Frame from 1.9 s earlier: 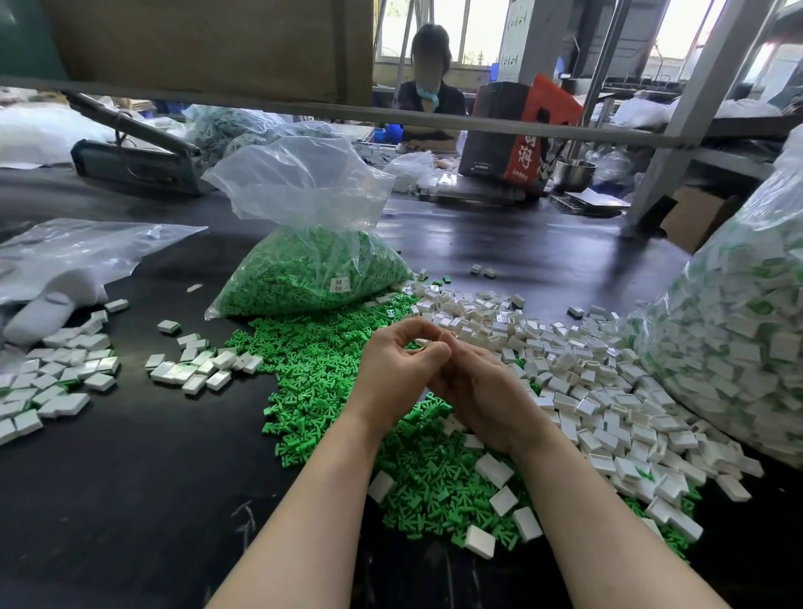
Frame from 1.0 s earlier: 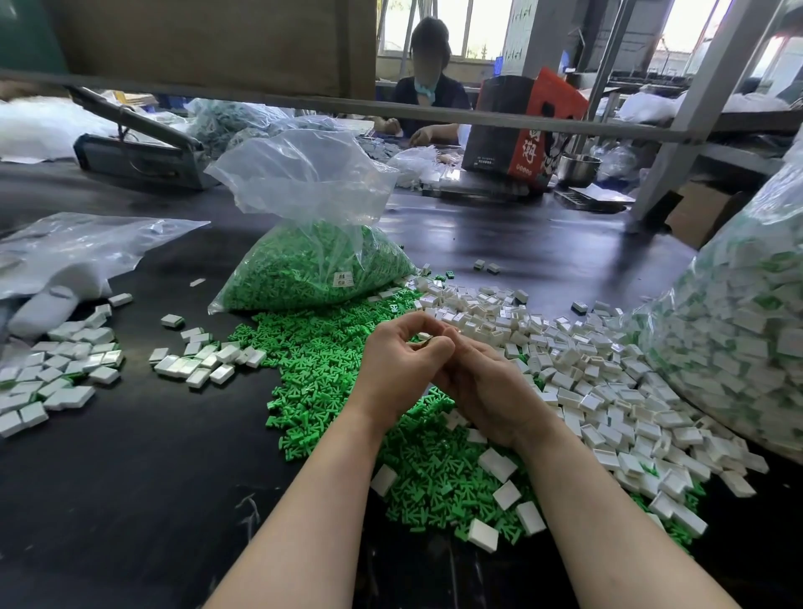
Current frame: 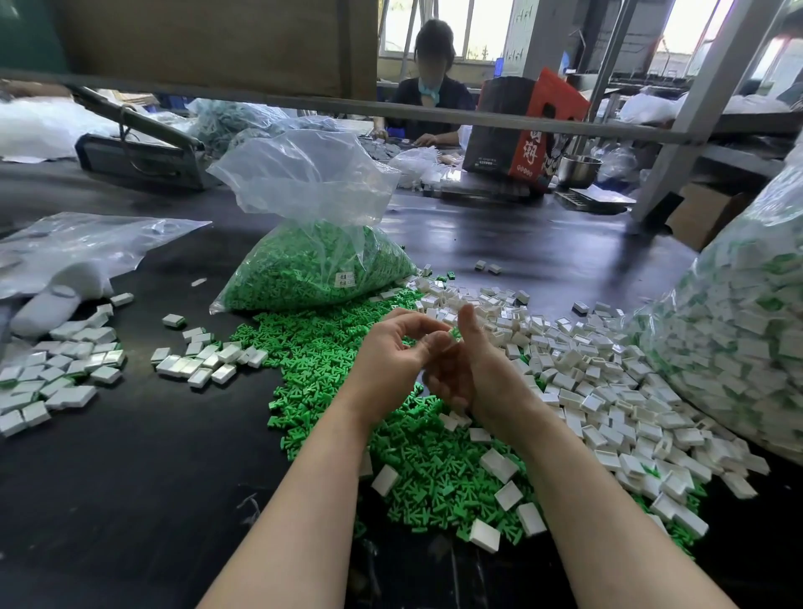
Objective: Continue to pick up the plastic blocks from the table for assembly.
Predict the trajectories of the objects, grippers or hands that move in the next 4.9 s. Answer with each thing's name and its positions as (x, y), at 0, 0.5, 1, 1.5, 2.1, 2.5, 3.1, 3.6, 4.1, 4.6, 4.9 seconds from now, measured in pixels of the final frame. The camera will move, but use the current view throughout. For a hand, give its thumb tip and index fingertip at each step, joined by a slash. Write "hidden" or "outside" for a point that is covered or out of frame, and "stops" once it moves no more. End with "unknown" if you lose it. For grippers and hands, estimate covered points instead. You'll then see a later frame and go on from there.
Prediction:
right hand: (466, 305)/(421, 366) (470, 308)/(450, 369) (466, 317)/(454, 369) (464, 318)/(451, 369) (463, 317)/(451, 369) (464, 313)/(444, 366) (466, 311)/(437, 346) (446, 323)/(416, 343) (445, 325)/(414, 345) (442, 328)/(411, 342) (441, 325)/(404, 364)

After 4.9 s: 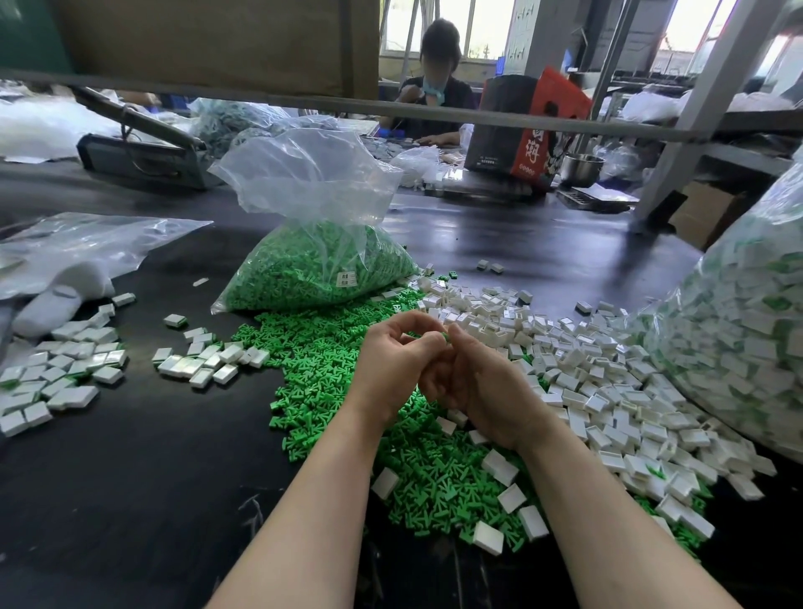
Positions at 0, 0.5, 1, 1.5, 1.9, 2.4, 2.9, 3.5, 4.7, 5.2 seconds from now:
white plastic block with green insert: (442, 335) (425, 340) (423, 339) (423, 339) (440, 323) (445, 330) (446, 334) (447, 337) (444, 325) (435, 333)
left hand: (444, 342)/(449, 339) (444, 345)/(451, 344) (452, 344)/(450, 345) (452, 346)/(450, 345) (439, 322)/(440, 323) (439, 335)/(446, 329) (446, 336)/(449, 334) (451, 348)/(452, 341) (445, 328)/(449, 330) (433, 337)/(438, 328)
right hand: (444, 325)/(407, 364) (446, 326)/(411, 347) (449, 329)/(408, 337) (444, 326)/(405, 329) (458, 321)/(436, 346) (449, 334)/(447, 338) (457, 318)/(413, 348) (448, 325)/(415, 327) (453, 323)/(425, 344) (437, 340)/(437, 338)

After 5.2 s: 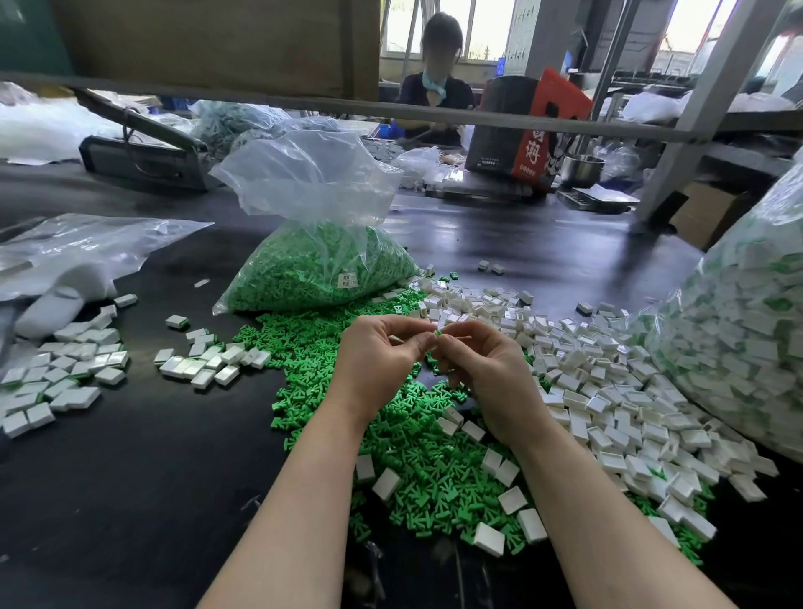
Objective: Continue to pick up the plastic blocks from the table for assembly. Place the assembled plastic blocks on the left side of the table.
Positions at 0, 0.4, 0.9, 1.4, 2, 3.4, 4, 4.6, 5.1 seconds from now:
white plastic block with green insert: (435, 334) (437, 342) (436, 344) (437, 345) hidden (250, 353) stops
white plastic block: hidden hidden hidden hidden hidden (441, 334) (406, 322) (417, 324) (419, 320)
small green plastic clip: hidden hidden hidden hidden hidden hidden (417, 389) (445, 332) (450, 321)
left hand: (433, 338)/(438, 329) (429, 342)/(442, 337) (425, 340)/(439, 339) (426, 341)/(440, 342) (236, 346)/(237, 342) (425, 336)/(427, 331) (414, 334)/(409, 324) (428, 332)/(431, 321) (424, 324)/(427, 315)
right hand: (437, 341)/(437, 339) (438, 349)/(442, 349) (436, 351)/(436, 352) (438, 351)/(438, 351) (461, 338)/(460, 341) (445, 325)/(442, 322) (418, 385)/(414, 380) (449, 334)/(447, 325) (455, 320)/(455, 311)

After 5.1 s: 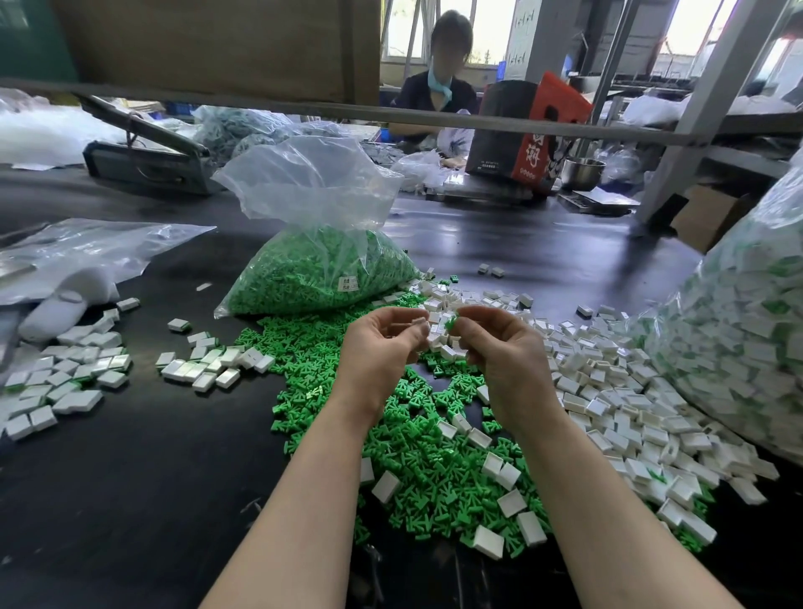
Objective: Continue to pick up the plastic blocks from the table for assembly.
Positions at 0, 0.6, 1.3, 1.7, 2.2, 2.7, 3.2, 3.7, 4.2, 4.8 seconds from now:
white plastic block: (419, 323) (436, 323) (437, 322) (435, 329) (435, 343) (434, 350) (434, 349) (435, 347) (437, 356) (436, 364)
small green plastic clip: (450, 324) (448, 316) (449, 321) (445, 327) (443, 346) (441, 349) (439, 349) (439, 347) (441, 355) (440, 353)
left hand: (424, 327)/(427, 318) (440, 325)/(434, 320) (443, 328)/(436, 325) (438, 336)/(433, 332) (433, 349)/(433, 347) (430, 355)/(432, 351) (430, 350)/(435, 345) (432, 343)/(432, 369) (437, 355)/(440, 376) (440, 359)/(446, 382)
right hand: (456, 323)/(455, 314) (458, 315)/(454, 318) (455, 323)/(453, 326) (448, 332)/(449, 334) (441, 352)/(443, 356) (440, 356)/(441, 360) (438, 353)/(438, 373) (440, 352)/(443, 377) (438, 366)/(432, 382) (434, 369)/(425, 385)

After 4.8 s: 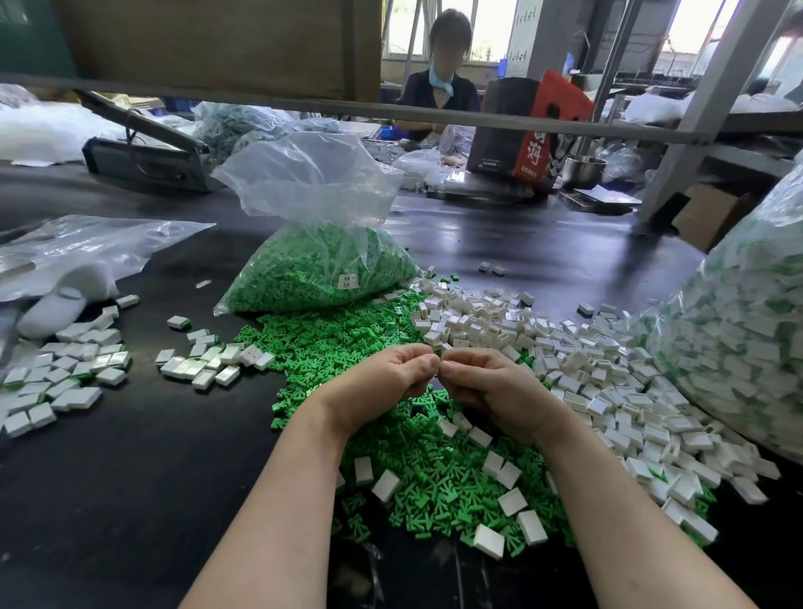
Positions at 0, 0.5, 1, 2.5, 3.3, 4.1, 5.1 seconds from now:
white plastic block: (437, 362) (436, 351) (435, 348) (437, 363) (437, 363) (410, 335) (424, 328)
small green plastic clip: hidden hidden hidden hidden hidden (412, 399) (439, 322)
left hand: (440, 358)/(447, 380) (438, 347)/(441, 371) (432, 345)/(439, 368) (440, 367)/(441, 385) (438, 364)/(438, 383) (411, 326)/(412, 360) (424, 325)/(434, 352)
right hand: (435, 368)/(425, 383) (437, 354)/(447, 373) (442, 347)/(436, 365) (437, 367)/(436, 382) (435, 368)/(442, 382) (406, 400)/(400, 387) (440, 326)/(442, 326)

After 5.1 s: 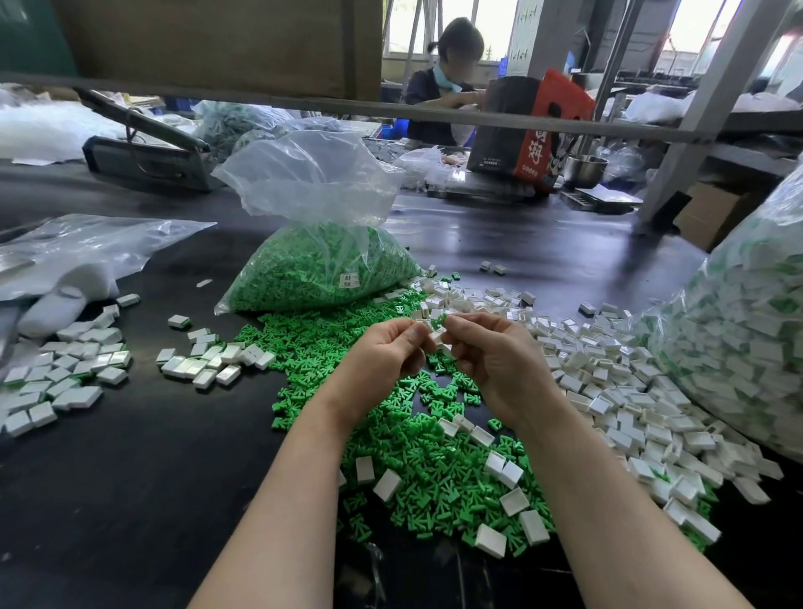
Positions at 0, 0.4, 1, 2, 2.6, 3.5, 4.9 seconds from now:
white plastic block: (425, 328) (424, 329) (424, 342) (433, 362) (432, 360) (444, 338) (435, 330)
small green plastic clip: (440, 321) (436, 327) (431, 341) (437, 362) (442, 351) (451, 335) hidden
left hand: (425, 324)/(435, 352) (424, 325)/(434, 350) (424, 341)/(427, 364) (437, 367)/(445, 381) (436, 364)/(438, 384) (443, 343)/(449, 334) (434, 336)/(441, 346)
right hand: (441, 325)/(443, 325) (436, 328)/(439, 335) (435, 337)/(429, 366) (435, 363)/(443, 385) (432, 359)/(447, 386) (454, 311)/(431, 370) (436, 325)/(411, 354)

